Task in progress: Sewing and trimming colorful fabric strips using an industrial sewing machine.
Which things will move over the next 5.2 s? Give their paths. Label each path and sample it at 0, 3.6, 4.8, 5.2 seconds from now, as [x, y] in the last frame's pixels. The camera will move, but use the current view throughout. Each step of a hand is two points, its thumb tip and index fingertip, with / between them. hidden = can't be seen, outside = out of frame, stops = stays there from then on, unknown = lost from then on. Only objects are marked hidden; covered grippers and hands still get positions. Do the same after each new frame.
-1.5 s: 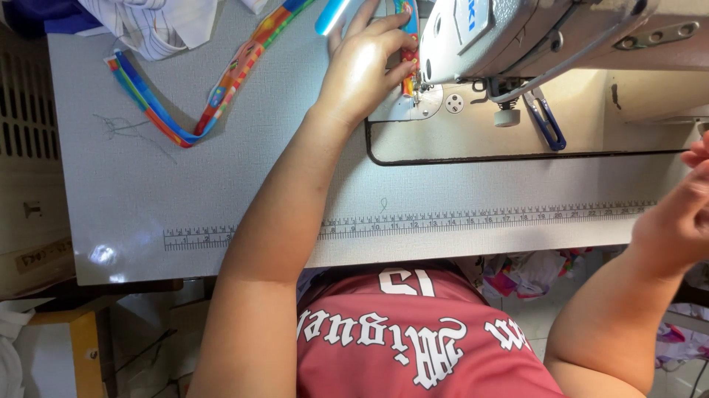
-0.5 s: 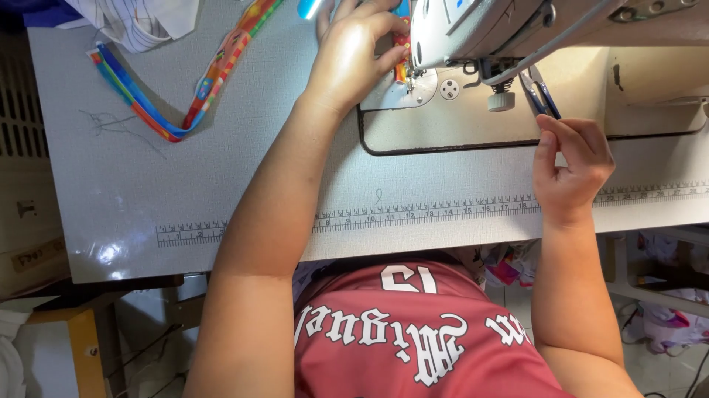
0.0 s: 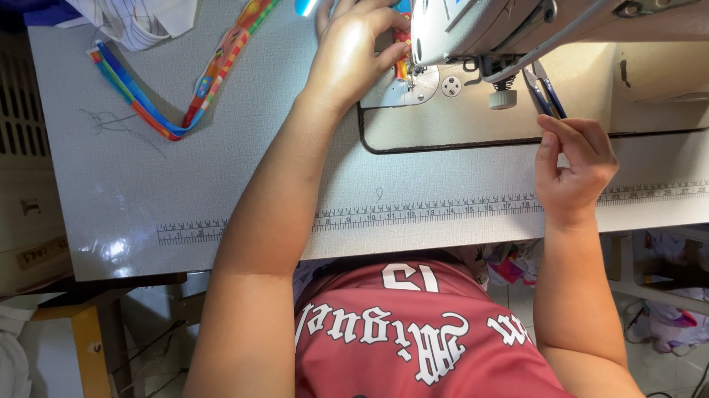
narrow sewn multicolored fabric strip: [238, 38] [231, 26] [210, 34] [212, 37]
blue thread snips: [545, 93] [545, 93] [336, 135] [332, 135]
left hand: [409, 49]/[406, 33] [377, 66]/[366, 67] [307, 97]/[308, 83] [301, 100]/[308, 82]
right hand: [554, 129]/[543, 118] [678, 145]/[656, 131] [344, 111]/[324, 118] [341, 115]/[319, 113]

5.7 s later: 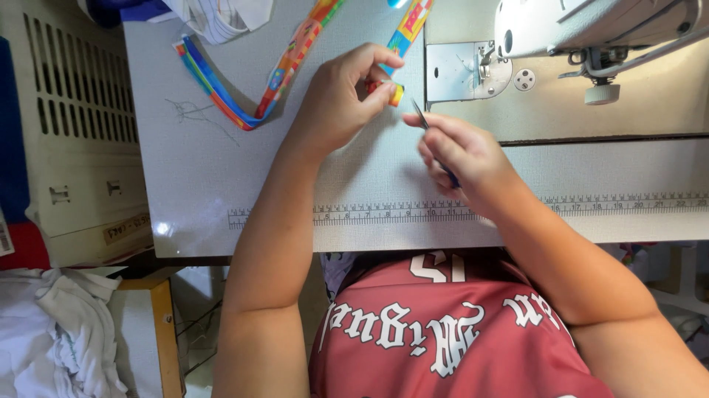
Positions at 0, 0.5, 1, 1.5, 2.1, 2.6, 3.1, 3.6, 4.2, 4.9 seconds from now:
narrow sewn multicolored fabric strip: [319, 15] outside outside outside outside outside [409, 13] [405, 18] stops
blue thread snips: [434, 144] [652, 130] [652, 130] [630, 114] [641, 122] [632, 127] [636, 159] [455, 153] [437, 148] [486, 126]
left hand: [390, 89]/[399, 71] [467, 160]/[479, 141] [403, 110]/[383, 117] [409, 70]/[404, 70] [411, 101]/[415, 98] [418, 100]/[411, 96] [426, 104]/[430, 103] [421, 115]/[423, 109] [423, 121]/[425, 117] [445, 233]/[451, 217]
right hand: [431, 137]/[412, 117] [494, 177]/[520, 133] [590, 129]/[597, 127] [616, 113]/[611, 101] [617, 116]/[617, 106] [609, 119]/[610, 108] [608, 146]/[601, 126] [446, 154]/[440, 123] [431, 149]/[422, 120] [474, 128]/[473, 99]

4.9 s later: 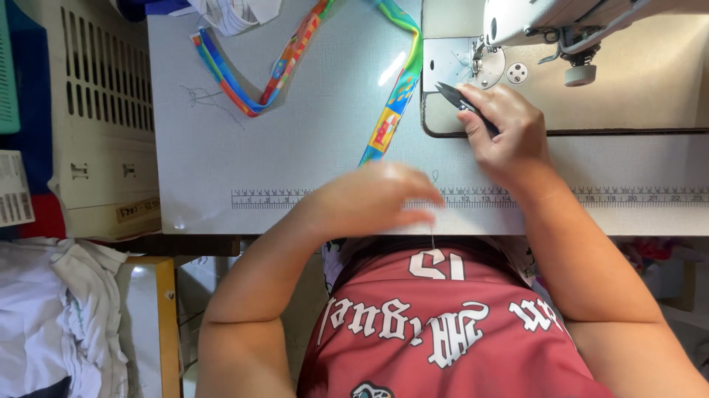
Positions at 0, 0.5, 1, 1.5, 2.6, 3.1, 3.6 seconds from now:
narrow sewn multicolored fabric strip: [393, 13] [395, 15] [388, 19] [385, 19] [410, 168] [420, 166] [420, 166]
blue thread snips: [465, 107] [447, 121] [433, 121] [456, 123] [540, 157] [515, 148] [303, 101]
left hand: [426, 209]/[434, 196] [394, 120]/[395, 118] [404, 126]/[407, 117] [401, 128]/[407, 122] [323, 163]/[327, 146] [266, 88]/[273, 66] [245, 81]/[248, 87]
right hand: [458, 113]/[457, 86] [448, 129]/[445, 101] [439, 131]/[430, 104] [464, 135]/[459, 104] [471, 202]/[460, 178] [521, 158]/[519, 126] [306, 112]/[301, 84]

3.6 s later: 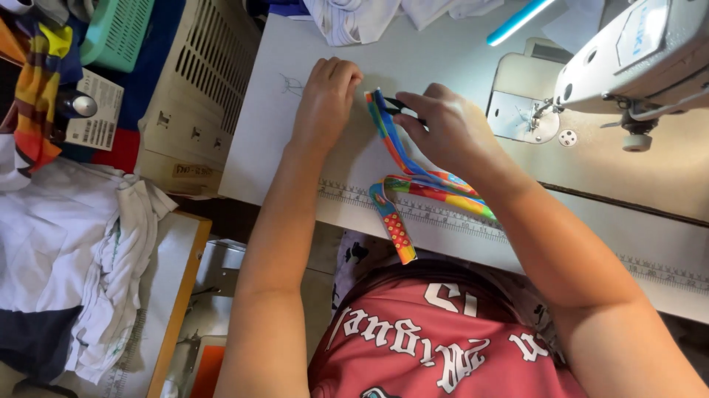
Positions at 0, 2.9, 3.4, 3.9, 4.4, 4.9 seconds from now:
blue thread snips: [401, 108] [435, 93] stops
wide patchwork-print fabric strip with white backing: hidden outside outside outside [571, 272] [514, 197]
right hand: [400, 118]/[400, 95] outside outside outside [628, 274]/[624, 256] [590, 212]/[587, 195]

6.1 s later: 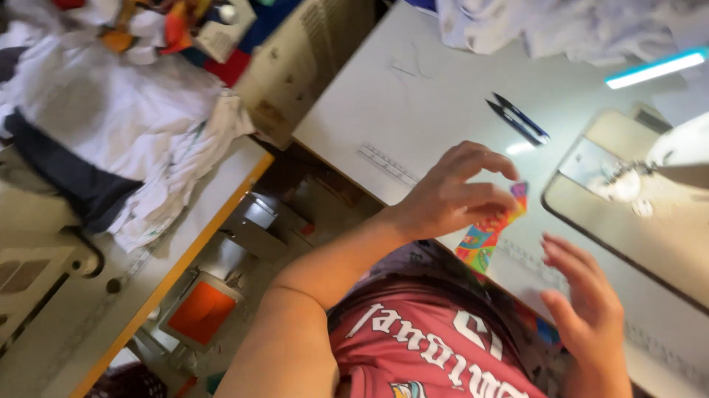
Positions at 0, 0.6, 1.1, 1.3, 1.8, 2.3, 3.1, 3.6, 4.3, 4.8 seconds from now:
wide patchwork-print fabric strip with white backing: [485, 238] [537, 259] [514, 254] [515, 259] [517, 255] [514, 249] [536, 245] [577, 253] [585, 252] [590, 254]
left hand: [508, 205]/[513, 205] [528, 242]/[524, 242] [510, 241]/[510, 232] [520, 249]/[520, 234] [514, 243]/[514, 230] [509, 234]/[504, 212] [533, 226]/[534, 205] [613, 195]/[617, 188] [582, 147]/[611, 140] [615, 204]/[633, 194]
right hand: [544, 292]/[543, 251] [519, 258]/[527, 264] [510, 267]/[525, 273] [502, 278]/[519, 274] [512, 264]/[514, 264] [510, 264]/[516, 264] [536, 267]/[540, 250] [593, 242]/[608, 217] [593, 244]/[603, 222] [599, 245]/[606, 220]

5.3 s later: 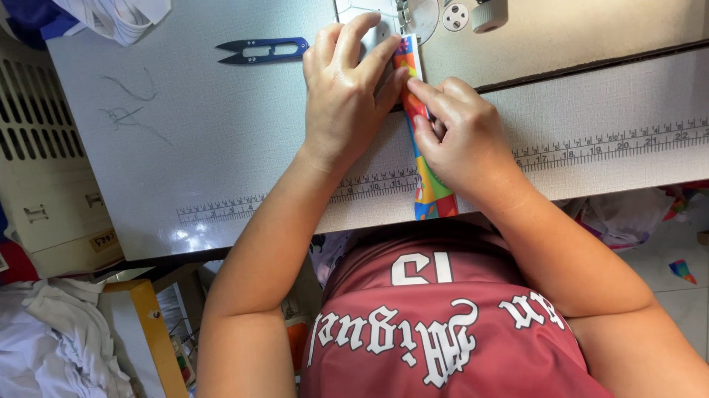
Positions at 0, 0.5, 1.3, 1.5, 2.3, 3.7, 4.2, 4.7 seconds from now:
wide patchwork-print fabric strip with white backing: [419, 130] [417, 129] [419, 134] [417, 134] [414, 135] [415, 145] [409, 145] [406, 143]
left hand: [405, 68]/[396, 41] [400, 59]/[402, 42] [404, 66]/[405, 54] [405, 65]/[404, 55] [405, 69]/[401, 57] [395, 92]/[391, 84] [400, 86]/[377, 70] [402, 85]/[374, 71]
right hand: [423, 113]/[409, 80] [421, 113]/[410, 79] [422, 116]/[411, 83] [423, 116]/[413, 87] [426, 123]/[412, 104] [427, 138]/[405, 117] [425, 152]/[405, 123] [414, 159]/[403, 130]

